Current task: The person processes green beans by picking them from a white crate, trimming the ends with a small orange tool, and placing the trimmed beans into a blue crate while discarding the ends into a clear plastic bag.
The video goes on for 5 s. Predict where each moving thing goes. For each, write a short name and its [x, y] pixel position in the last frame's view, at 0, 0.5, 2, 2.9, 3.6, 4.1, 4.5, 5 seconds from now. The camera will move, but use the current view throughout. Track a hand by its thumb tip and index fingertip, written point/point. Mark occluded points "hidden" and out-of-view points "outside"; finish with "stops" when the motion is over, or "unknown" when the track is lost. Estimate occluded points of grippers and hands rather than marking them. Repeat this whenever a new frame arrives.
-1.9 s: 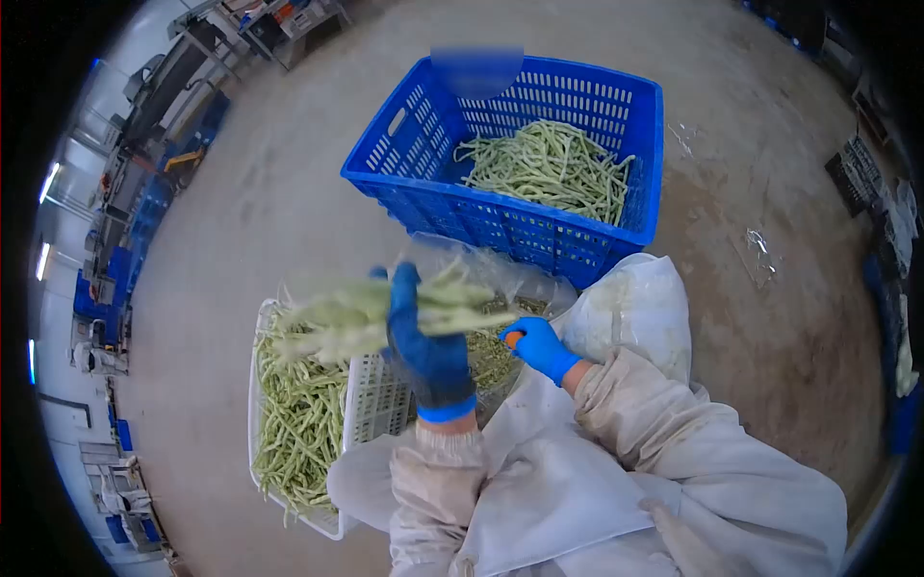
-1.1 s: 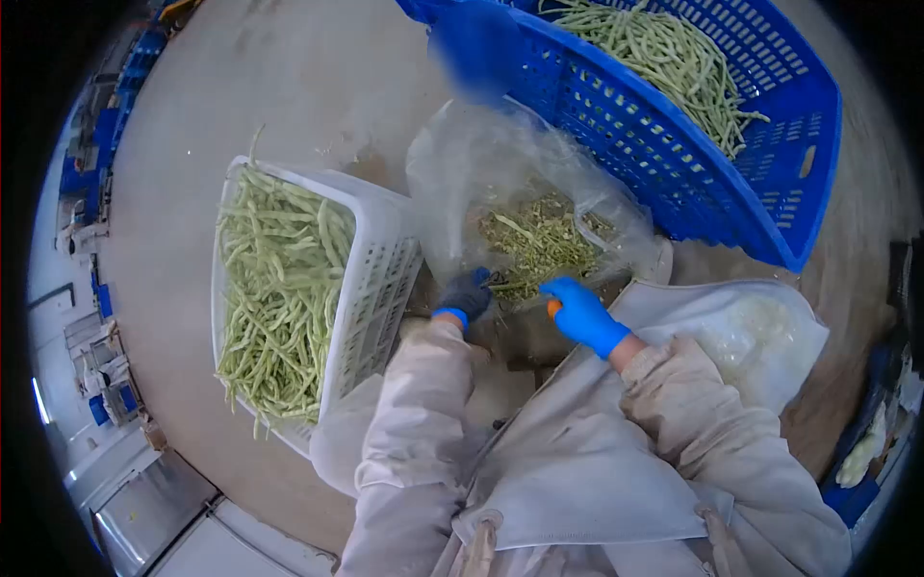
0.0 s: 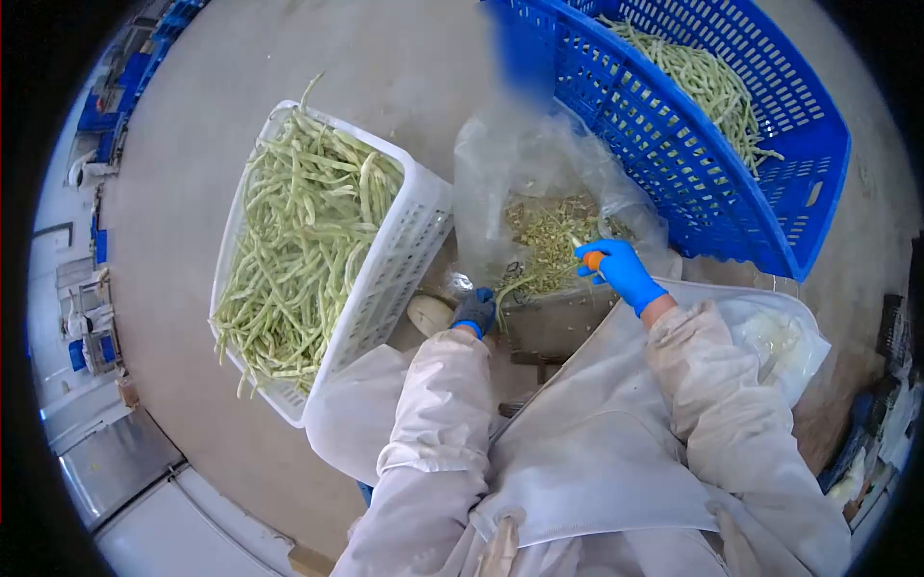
small orange-handled knife: [592, 260] [602, 261] [649, 381] [668, 364] [693, 310] [653, 371] [654, 293] [651, 284]
pair of green beans: [505, 293] [517, 283] [576, 385] [597, 400] [589, 328] [597, 354] [601, 432] [582, 347]
left hand: [494, 307]/[494, 302] [509, 300]/[494, 281] [579, 375]/[600, 356] [611, 389]/[626, 393] [588, 288]/[609, 277] [614, 330]/[621, 296] [618, 424]/[620, 349] [580, 335]/[565, 269]
right hand: [588, 257]/[575, 252] [594, 256]/[584, 249] [640, 365]/[623, 349] [665, 355]/[633, 337] [690, 310]/[685, 273] [648, 376]/[623, 350] [643, 288]/[630, 280] [640, 354]/[628, 332]

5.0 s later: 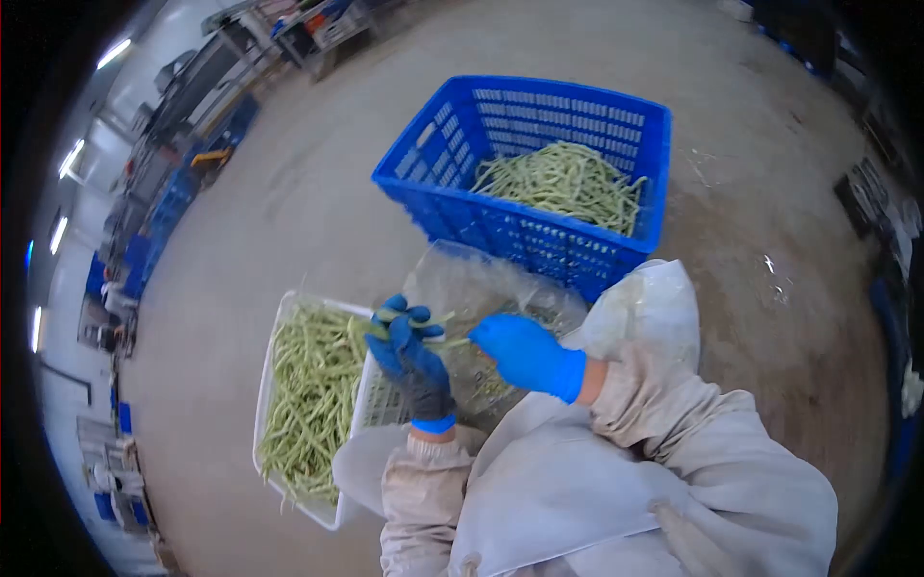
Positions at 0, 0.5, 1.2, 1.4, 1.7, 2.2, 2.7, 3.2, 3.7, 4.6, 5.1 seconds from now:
small orange-handled knife: [528, 324] [520, 319] [528, 353] [532, 352] [542, 345] [539, 352] [529, 352] [511, 350] [344, 304] [440, 318] [468, 344]
pair of green beans: [411, 330] [404, 216] hidden hidden hidden hidden hidden hidden hidden hidden hidden
handful of green beans: hidden hidden hidden hidden [287, 445] [279, 420] [270, 424] [246, 404] [330, 374] [413, 376] [423, 401]
left hand: [396, 318]/[394, 304] [398, 195]/[399, 179] [275, 431]/[267, 421] [290, 459]/[281, 456] [303, 425]/[266, 420] [299, 419]/[280, 404] [283, 422]/[272, 410] [231, 388]/[234, 380] [313, 355]/[324, 332] [424, 365]/[420, 338] [440, 392]/[442, 365]
right hand: [494, 350]/[476, 339] [515, 312]/[506, 312] [524, 357]/[516, 345] [528, 353]/[522, 350] [540, 347]/[535, 345] [538, 353]/[532, 353] [524, 351]/[521, 352] [505, 351]/[502, 350] [340, 306]/[316, 285] [436, 307]/[411, 302] [472, 341]/[448, 346]

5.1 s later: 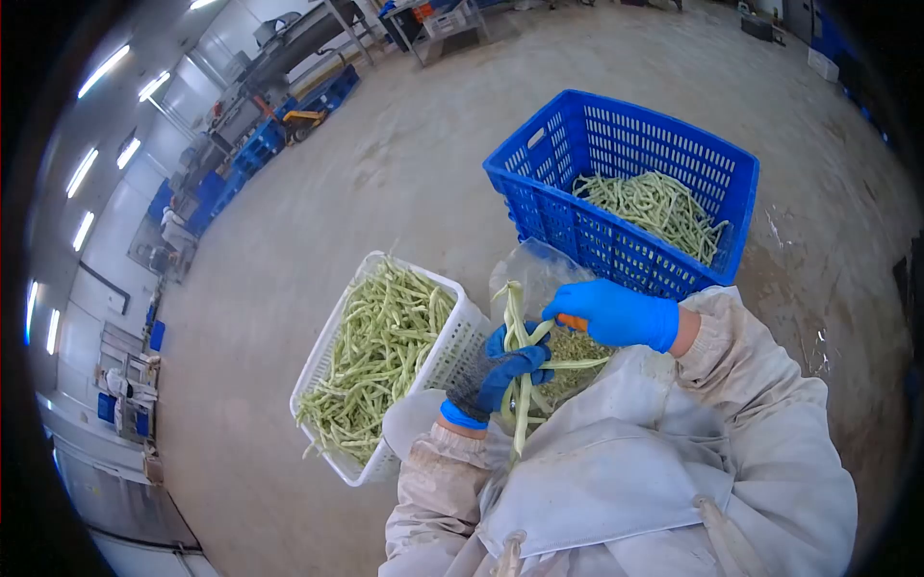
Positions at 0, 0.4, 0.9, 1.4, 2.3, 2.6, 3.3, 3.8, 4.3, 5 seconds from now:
small orange-handled knife: [570, 320] [567, 311] [582, 319] [586, 304] [582, 317] [640, 261] [555, 343] [571, 321] [590, 276] [599, 316]
handful of green beans: [521, 361] [537, 355] [521, 330] [527, 331] [529, 348] [538, 360] [546, 351] [556, 352] [555, 358] [514, 364]
left hand: [540, 355]/[543, 334] [552, 343]/[551, 326] [544, 339]/[514, 322] [541, 341]/[515, 326] [542, 356]/[518, 336] [559, 365]/[552, 351] [565, 355]/[547, 337] [566, 365]/[547, 343] [565, 366]/[545, 344] [512, 354]/[524, 326]
right hand: [574, 319]/[552, 318] [567, 310]/[555, 304] [574, 315]/[572, 282] [590, 298]/[586, 288] [578, 314]/[569, 303] [633, 257]/[625, 254] [556, 342]/[552, 337] [578, 318]/[555, 311] [587, 275]/[586, 276] [588, 312]/[576, 294]

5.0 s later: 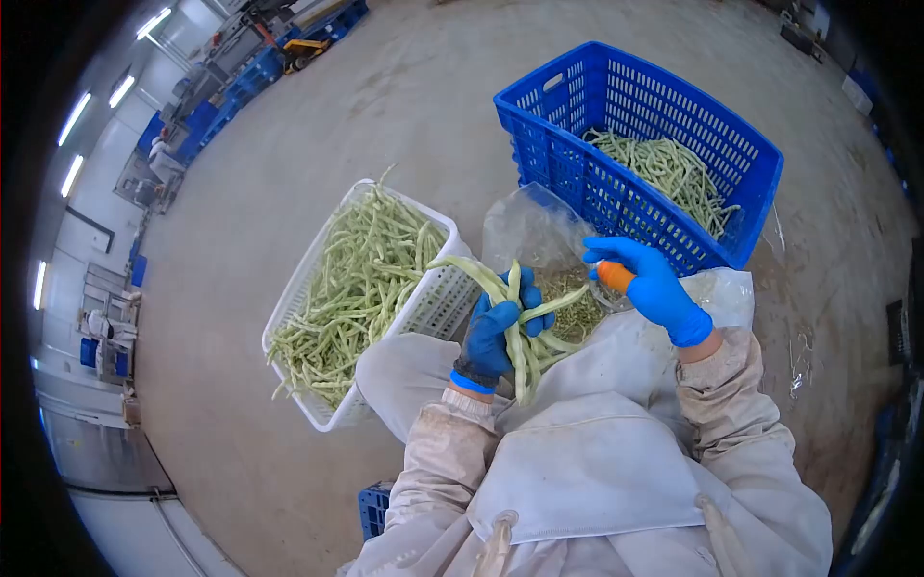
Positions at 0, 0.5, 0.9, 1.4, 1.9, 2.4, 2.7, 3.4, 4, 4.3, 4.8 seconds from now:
small orange-handled knife: [612, 276] [564, 314] [579, 312] [564, 301] [658, 237] [590, 289] [590, 308] [592, 226] [554, 253] [596, 295] [580, 303]
handful of green beans: [513, 317] [521, 330] [535, 331] [536, 321] [546, 326] [547, 317] [516, 306] [510, 302] [552, 302] [514, 289] [513, 293]
left hand: [512, 306]/[527, 274] [527, 341]/[552, 308] [531, 335]/[563, 315] [536, 310]/[562, 300] [565, 332]/[559, 291] [564, 315]/[543, 277] [507, 284]/[513, 258] [505, 285]/[507, 264] [559, 300]/[567, 276] [517, 272]/[508, 255] [511, 276]/[500, 257]
right hand: [601, 269]/[590, 247] [557, 308]/[525, 308] [569, 315]/[558, 315] [561, 298]/[563, 294] [658, 228]/[653, 219] [573, 293]/[557, 275] [581, 302]/[566, 287] [579, 215]/[578, 219] [547, 249]/[549, 243] [585, 289]/[574, 278] [568, 299]/[564, 291]

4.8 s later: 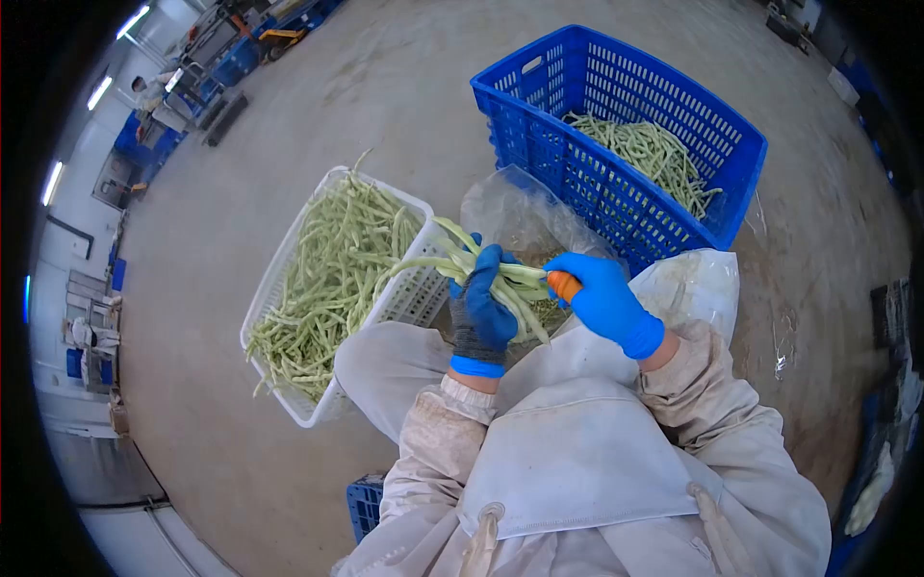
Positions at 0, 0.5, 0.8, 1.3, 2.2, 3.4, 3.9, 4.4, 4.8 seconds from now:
small orange-handled knife: [563, 286] [606, 256] [580, 289] [571, 290] [595, 265] [611, 257] [583, 304] [575, 293] [558, 313]
handful of green beans: [492, 277] [498, 280] [498, 284] [525, 280] [506, 280] [522, 292] [482, 287] [487, 287] [466, 282]
left hand: [490, 259]/[479, 240] [485, 256]/[490, 234] [485, 257]/[490, 238] [536, 268]/[538, 245] [514, 271]/[523, 263] [535, 284]/[537, 264] [463, 257]/[470, 241] [468, 258]/[474, 240] [441, 250]/[447, 231]
right hand: [550, 281]/[546, 273] [605, 242]/[596, 222] [574, 295]/[558, 281] [560, 284]/[553, 274] [591, 254]/[582, 237] [599, 255]/[593, 240] [576, 299]/[562, 281] [569, 291]/[563, 288] [553, 303]/[541, 283]

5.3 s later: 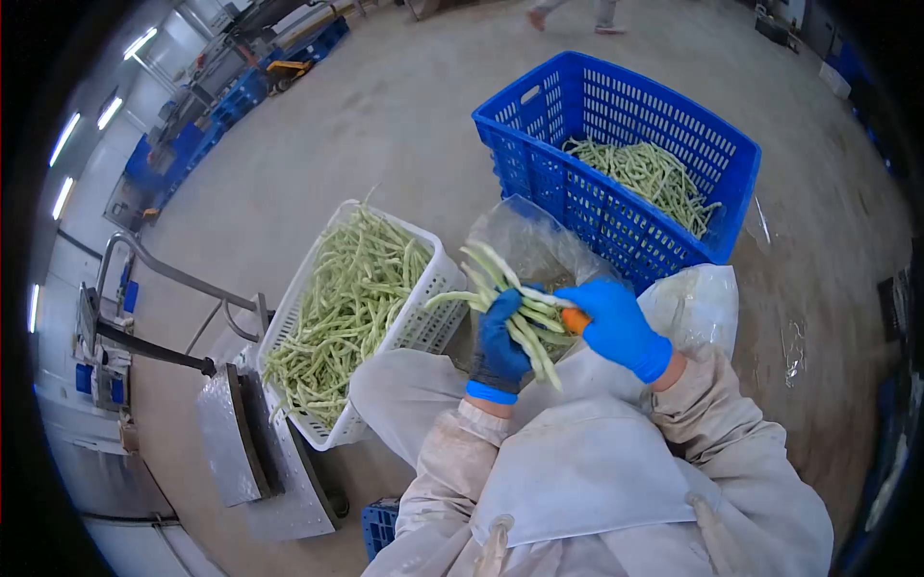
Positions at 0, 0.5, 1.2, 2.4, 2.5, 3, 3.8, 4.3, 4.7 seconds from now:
small orange-handled knife: [573, 319] [576, 328] [572, 315] [566, 332] [561, 335] [582, 306] hidden hidden [627, 232]
handful of green beans: [510, 304] [501, 303] [467, 303] [470, 311] [470, 309] [451, 293] [452, 295] [504, 275] [503, 296]
left hand: [510, 294]/[526, 286] [521, 300]/[522, 284] [455, 283]/[463, 274] [455, 283]/[466, 264] [454, 284]/[463, 265] [426, 272]/[437, 263] [438, 271]/[448, 267] [530, 273]/[511, 250] [518, 290]/[516, 271]
right hand: [568, 314]/[558, 298] [570, 330]/[554, 307] [564, 312]/[551, 298] [563, 328]/[540, 316] [564, 333]/[539, 323] [583, 289]/[577, 275] [544, 355]/[532, 352] [548, 326]/[542, 320] [621, 229]/[614, 207]

